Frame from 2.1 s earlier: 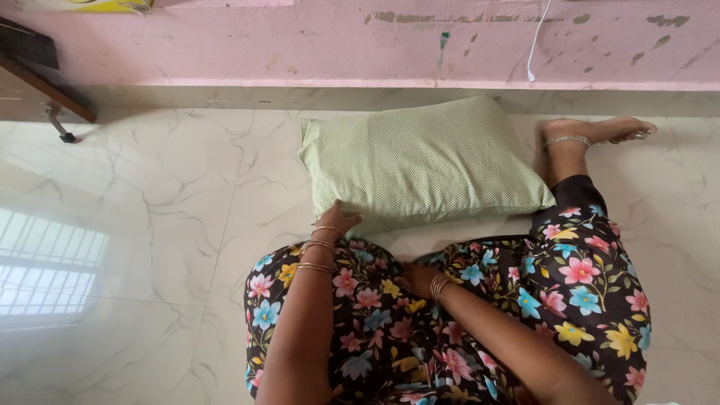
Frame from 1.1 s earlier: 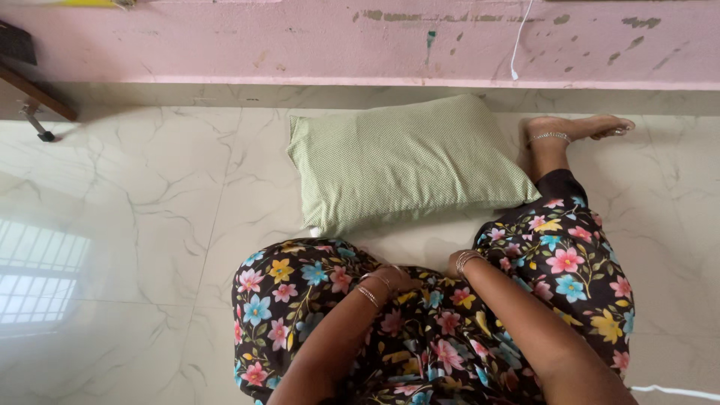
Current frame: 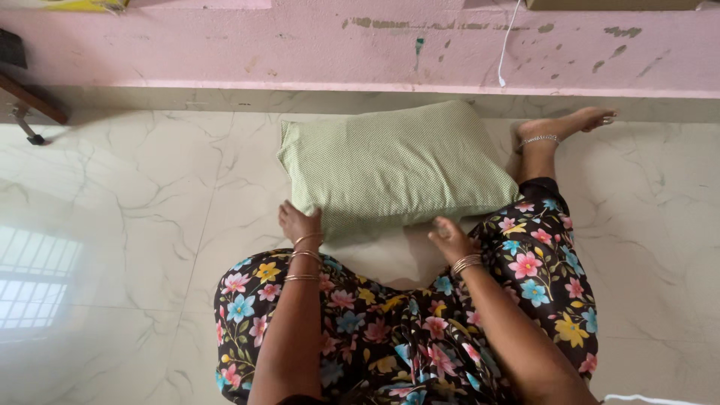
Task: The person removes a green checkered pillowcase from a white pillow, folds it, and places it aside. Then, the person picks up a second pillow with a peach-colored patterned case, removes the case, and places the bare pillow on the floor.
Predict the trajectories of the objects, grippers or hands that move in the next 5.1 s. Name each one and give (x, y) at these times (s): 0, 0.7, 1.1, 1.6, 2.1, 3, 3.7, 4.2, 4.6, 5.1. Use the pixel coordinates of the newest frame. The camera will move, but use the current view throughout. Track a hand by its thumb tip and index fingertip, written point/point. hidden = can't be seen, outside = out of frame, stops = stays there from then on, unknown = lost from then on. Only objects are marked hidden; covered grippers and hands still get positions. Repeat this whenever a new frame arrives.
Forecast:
green checkered pillowcase: (396, 166) (401, 170) (414, 178) (416, 179) (426, 179) (415, 174) (417, 180) (423, 177) (427, 167) (430, 173)
white pillow: hidden (317, 225) (334, 229) (338, 236) (358, 235) (353, 224) (383, 260) (387, 263) (374, 239) (380, 253)
left hand: (322, 208)/(284, 199) (359, 220)/(351, 223) (386, 241)/(382, 238) (387, 241)/(390, 246) (385, 264)/(393, 251) (359, 247)/(362, 241) (403, 291)/(403, 291) (335, 231)/(331, 232) (330, 191)/(328, 184) (381, 223)/(365, 205)
right hand: (429, 235)/(437, 221) (399, 250)/(417, 208) (382, 279)/(371, 263) (382, 283)/(379, 271) (404, 262)/(411, 261) (413, 249)/(411, 245) (422, 240)/(427, 218) (429, 233)/(434, 232) (422, 229)/(421, 228) (415, 237)/(412, 232)

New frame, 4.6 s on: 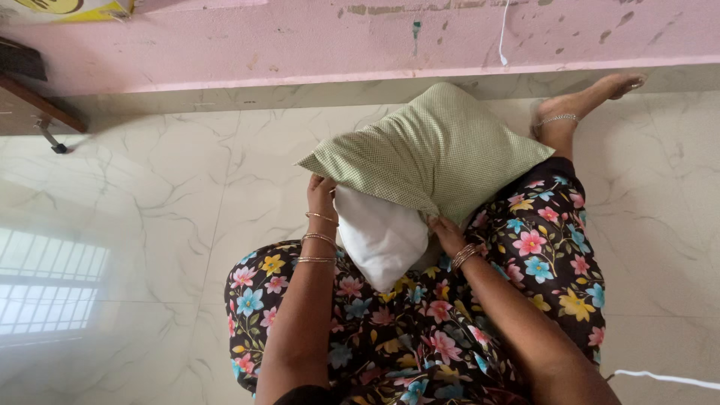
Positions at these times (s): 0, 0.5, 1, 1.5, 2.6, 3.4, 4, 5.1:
green checkered pillowcase: (433, 152) (436, 158) (439, 160) (448, 151) (451, 151) (446, 157) (439, 147) (458, 140)
white pillow: (380, 227) (385, 242) (398, 260) (413, 250) (364, 216) (347, 204) (362, 208) (380, 195)
left hand: (333, 180)/(331, 173) (386, 211)/(369, 193) (382, 227)/(378, 222) (416, 254)/(415, 239) (417, 283)/(400, 241) (380, 246)/(380, 235) (362, 250)/(355, 247) (358, 189)/(351, 176)
right hand: (428, 216)/(428, 214) (422, 225)/(419, 219) (414, 232)/(403, 230) (418, 223)/(418, 222) (420, 225)/(413, 208) (399, 257)/(392, 237) (447, 220)/(447, 188) (410, 259)/(413, 218)

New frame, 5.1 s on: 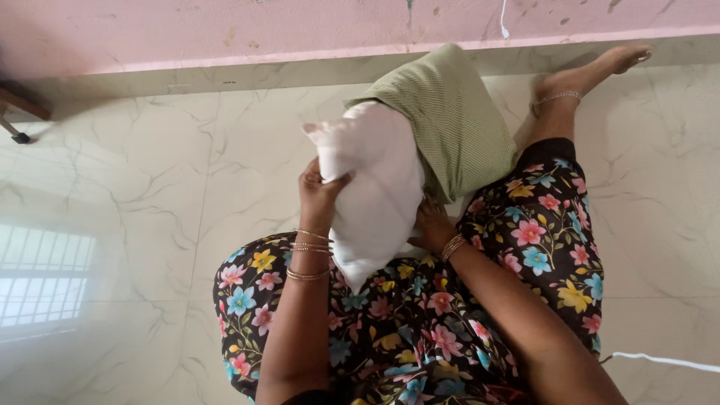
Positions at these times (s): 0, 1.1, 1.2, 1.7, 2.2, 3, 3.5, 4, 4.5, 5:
green checkered pillowcase: (456, 118) (524, 94) (526, 100) (527, 134) (443, 131) (461, 127) (487, 117) (471, 106) (487, 112) (482, 118)
white pillow: (377, 180) (408, 184) (404, 183) (400, 201) (354, 168) (365, 176) (397, 159) (431, 200) (392, 181) (393, 178)
left hand: (353, 175)/(345, 160) (328, 241)/(324, 241) (313, 227)/(312, 223) (316, 195)/(299, 189) (345, 203)/(330, 183) (339, 193)/(335, 188) (352, 222)/(353, 212) (393, 293)/(395, 289) (344, 225)/(303, 182) (401, 212)/(365, 160)
right hand: (407, 243)/(409, 201) (504, 138)/(492, 116) (491, 139)/(485, 126) (486, 189)/(484, 158) (432, 240)/(422, 217) (423, 235)/(426, 198) (432, 222)/(443, 198) (477, 182)/(479, 160) (465, 203)/(460, 185) (448, 206)/(449, 184)

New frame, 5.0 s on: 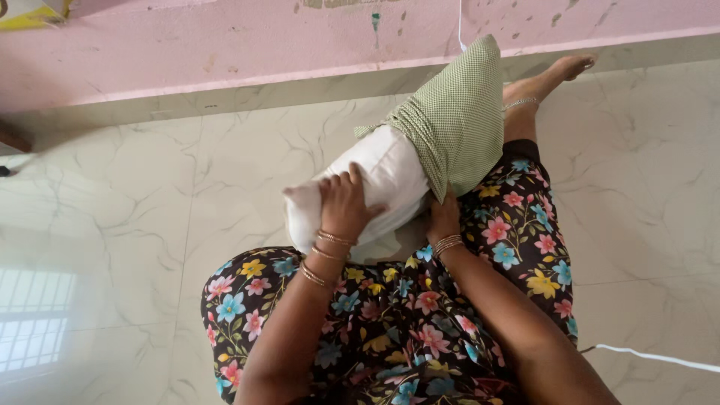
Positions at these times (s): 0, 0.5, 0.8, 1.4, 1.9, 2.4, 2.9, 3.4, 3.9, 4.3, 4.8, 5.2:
green checkered pillowcase: (459, 121) (490, 123) (497, 104) (466, 100) (441, 124) (441, 124) (408, 150) (390, 150) (390, 164) (392, 169) (391, 167) (397, 163)
white pillow: (377, 180) (395, 209) (415, 195) (364, 150) (345, 136) (346, 140) (313, 158) (298, 155) (283, 171) (295, 171) stops
left hand: (386, 211)/(350, 164) (383, 250)/(390, 211) (387, 263)/(391, 218) (334, 217)/(304, 188) (339, 221)/(315, 186) (326, 199)/(324, 207) (279, 200)/(275, 210) (245, 203)/(251, 210) (230, 206)/(229, 209) (317, 238)/(304, 189) (319, 222)/(318, 213) (331, 221)/(328, 216)
right hand: (434, 206)/(433, 185) (452, 175)/(439, 164) (491, 137)/(482, 122) (453, 194)/(441, 162) (434, 226)/(427, 201) (434, 198)/(430, 185) (444, 198)/(451, 169) (443, 191)/(451, 191) (478, 172)/(480, 176) (444, 184)/(456, 162) (387, 240)/(385, 230) (413, 206)/(406, 219)

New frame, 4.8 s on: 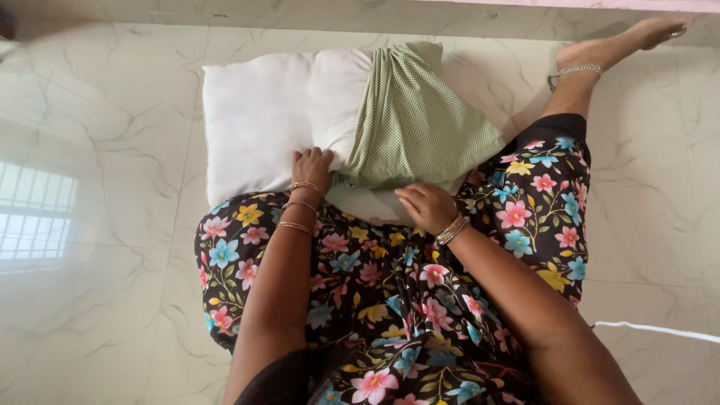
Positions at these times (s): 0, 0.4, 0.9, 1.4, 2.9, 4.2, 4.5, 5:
green checkered pillowcase: (416, 121) (424, 119) (427, 116) (408, 115) (423, 120) (441, 101) (427, 124) (387, 167)
white pillow: (304, 118) (306, 116) (306, 117) (292, 114) (308, 114) (325, 76) (332, 66) (340, 65)
left hand: (328, 171)/(328, 160) (341, 172)/(339, 166) (347, 173)/(338, 173) (313, 148)/(306, 156) (315, 151)/(304, 143) (344, 156)/(332, 142) (371, 155)/(376, 142) (370, 178)/(364, 166)
right hand: (398, 201)/(397, 190) (432, 168)/(420, 181) (422, 169)/(416, 186) (473, 153)/(477, 166) (432, 163)/(452, 136) (408, 200)/(404, 194) (398, 218)/(392, 213) (376, 240)/(364, 220)

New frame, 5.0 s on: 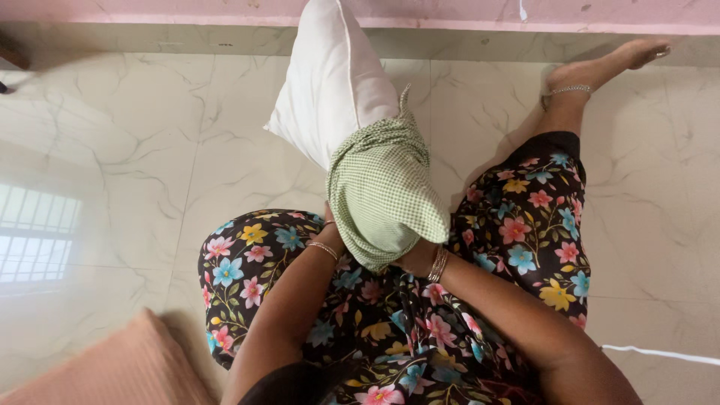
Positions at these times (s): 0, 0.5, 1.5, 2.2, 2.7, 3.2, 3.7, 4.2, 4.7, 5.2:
green checkered pillowcase: (385, 189) (413, 194) (369, 132) (408, 143) (411, 143) (394, 148) (414, 135) (396, 134) (373, 134) (380, 137)
white pillow: (338, 96) (331, 88) (263, 158) (265, 151) (277, 146) (260, 142) (281, 143) (348, 136) (366, 140) (366, 140)
left hand: (369, 200)/(363, 189) (414, 139)/(394, 104) (337, 193)/(339, 189) (334, 203)/(295, 167) (317, 188)/(313, 186) (284, 174)/(281, 180) (294, 176)/(287, 179) (361, 173)/(356, 172) (352, 219)/(338, 210) (338, 174)/(325, 173)
right hand: (376, 260)/(364, 241) (386, 241)/(381, 220) (411, 201)/(429, 186) (586, 159)/(562, 151) (467, 159)/(477, 156) (375, 242)/(376, 247) (516, 152)/(499, 143) unknown

